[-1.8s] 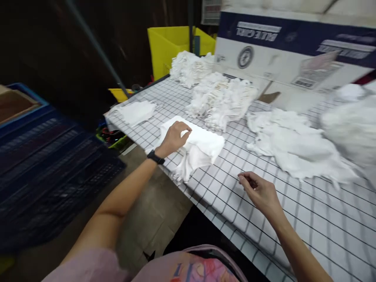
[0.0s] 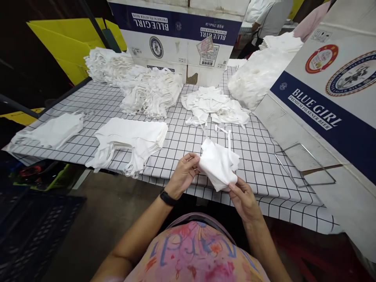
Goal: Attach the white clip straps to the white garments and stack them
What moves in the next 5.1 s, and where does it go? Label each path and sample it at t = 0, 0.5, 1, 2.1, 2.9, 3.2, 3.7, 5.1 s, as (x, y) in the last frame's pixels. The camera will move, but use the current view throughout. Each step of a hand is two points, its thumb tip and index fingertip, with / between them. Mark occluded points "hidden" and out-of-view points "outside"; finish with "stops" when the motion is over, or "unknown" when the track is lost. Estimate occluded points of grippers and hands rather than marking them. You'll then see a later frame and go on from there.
white strappy garment: (219, 163) (207, 160) (195, 154) (197, 146) (209, 155) (220, 146) (247, 140) (302, 204)
left hand: (202, 157)/(197, 159) (202, 174)/(191, 151) (181, 158)/(173, 147) (190, 142)/(196, 140) (203, 114)/(212, 133) (221, 158)/(213, 138) (197, 165)/(189, 166) (184, 139)/(194, 145)
right hand: (229, 182)/(226, 173) (216, 161)/(210, 157) (198, 156)/(198, 157) (209, 128)/(205, 130) (210, 138)/(210, 139) (230, 122)/(228, 129) (287, 95)/(284, 93) outside

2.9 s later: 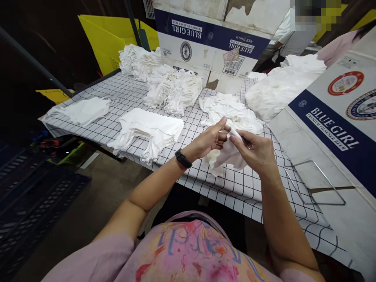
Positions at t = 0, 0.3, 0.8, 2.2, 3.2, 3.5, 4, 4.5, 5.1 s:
white strappy garment: (227, 152) (241, 145) (267, 142) (315, 196) (233, 164) (225, 179) (224, 180) (240, 232) (217, 156)
left hand: (230, 114)/(233, 133) (241, 154)/(233, 138) (214, 159)/(204, 160) (215, 131)/(223, 137) (196, 143)/(199, 147) (187, 173)/(193, 174) (186, 175)/(190, 176) (173, 176)/(178, 175) (190, 138)/(193, 133)
right hand: (230, 137)/(229, 139) (254, 125)/(249, 131) (311, 108)/(308, 106) outside (275, 182)/(277, 180) (260, 205)/(258, 203) (258, 207)/(257, 205) (304, 236)/(319, 237) (247, 151)/(248, 150)

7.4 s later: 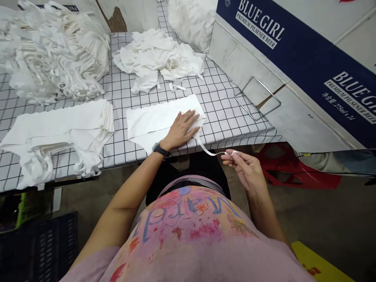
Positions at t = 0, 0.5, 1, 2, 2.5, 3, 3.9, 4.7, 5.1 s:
white strappy garment: (164, 122) (165, 118) (165, 117) (167, 115) (166, 117) (166, 117) (168, 119) stops
left hand: (200, 127)/(200, 115) (207, 138)/(208, 138) (194, 131)/(193, 133) (183, 120)/(183, 123) (182, 119)/(182, 125) (182, 120)/(181, 127) (183, 126)/(184, 126) (155, 144)/(152, 131) (155, 142)/(152, 131)
right hand: (232, 155)/(228, 151) (218, 143)/(215, 146) (202, 136)/(203, 139) (184, 119)/(186, 124) (185, 118)/(187, 124) (182, 121)/(185, 125) (189, 133)/(194, 134) (150, 167)/(154, 169) (160, 168)/(161, 175)

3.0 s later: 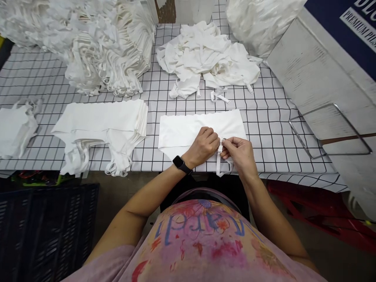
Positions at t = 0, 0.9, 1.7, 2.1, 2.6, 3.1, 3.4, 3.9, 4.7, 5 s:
white strappy garment: (201, 132) (203, 133) (201, 140) (202, 137) (206, 136) (202, 140) (201, 143) (198, 146) (199, 144) (201, 141)
left hand: (220, 139)/(215, 146) (219, 145)/(219, 145) (184, 158)/(183, 144) (184, 156)/(184, 143) (187, 156)/(185, 142) (187, 157)/(185, 142) (187, 157)/(185, 143) (187, 157)/(185, 142) (186, 158)/(184, 143) (183, 149)/(183, 144)
right hand: (221, 141)/(222, 146) (227, 159)/(230, 158) (175, 182)/(176, 181) (181, 180)/(181, 187) (197, 183)/(198, 175) (176, 179)/(178, 174) (187, 199)/(188, 201) (219, 235)/(214, 233) (221, 186)/(216, 179) (206, 168)/(206, 164)

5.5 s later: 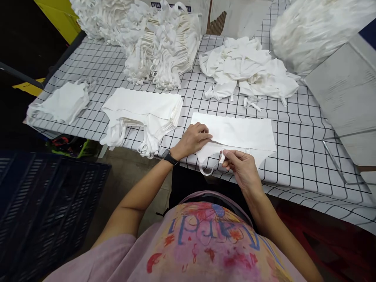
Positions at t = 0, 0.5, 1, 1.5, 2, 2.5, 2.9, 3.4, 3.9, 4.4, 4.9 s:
white strappy garment: (231, 136) (232, 137) (232, 136) (232, 136) (232, 136) (228, 135) (230, 135) (229, 135) (228, 135) (234, 133) (190, 176)
left hand: (210, 139)/(211, 138) (214, 138)/(214, 140) (214, 139)/(213, 143) (212, 139)/(209, 146) (211, 138)/(209, 144) (192, 138)/(197, 131) (201, 132)/(201, 122) (191, 134)/(194, 127) (194, 119)/(197, 116) (190, 118)/(194, 113) (71, 170)/(68, 159)
right hand: (222, 150)/(222, 156) (215, 141)/(217, 149) (216, 138)/(218, 145) (210, 140)/(216, 149) (211, 142)/(213, 154) (251, 146)/(254, 134) (263, 130)/(267, 121) (274, 127)/(276, 122) (267, 124)/(268, 122) (284, 123)/(285, 118) (252, 190)/(251, 179)

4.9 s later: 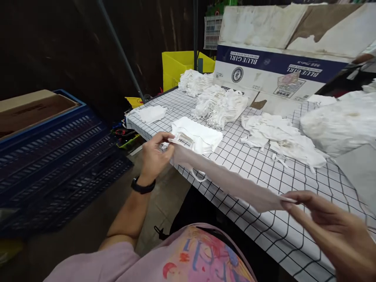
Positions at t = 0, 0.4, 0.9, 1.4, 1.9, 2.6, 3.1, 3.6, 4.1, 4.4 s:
white strappy garment: (226, 179) (181, 145) (197, 136) (199, 136) (198, 135) (193, 131) stops
white strappy garment: (257, 139) (257, 139) (257, 139) (257, 139) (257, 139) (257, 139) (260, 139) (268, 150) (261, 168) (258, 176)
left hand: (171, 144)/(174, 138) (153, 116)/(156, 110) (178, 117)/(182, 113) (181, 119)/(185, 116) (180, 117)/(182, 116) (230, 145)/(231, 147) (256, 142)/(256, 143) (267, 172)/(264, 172) (247, 180)/(245, 180) (235, 190)/(234, 190)
right hand: (273, 200)/(274, 197) (210, 145)/(211, 146) (217, 133)/(218, 136) (220, 133)/(220, 135) (220, 133)/(221, 134) (253, 162)/(250, 163) (273, 163)/(268, 163) (265, 164)/(262, 162) (264, 176)/(262, 182) (273, 185)/(267, 185)

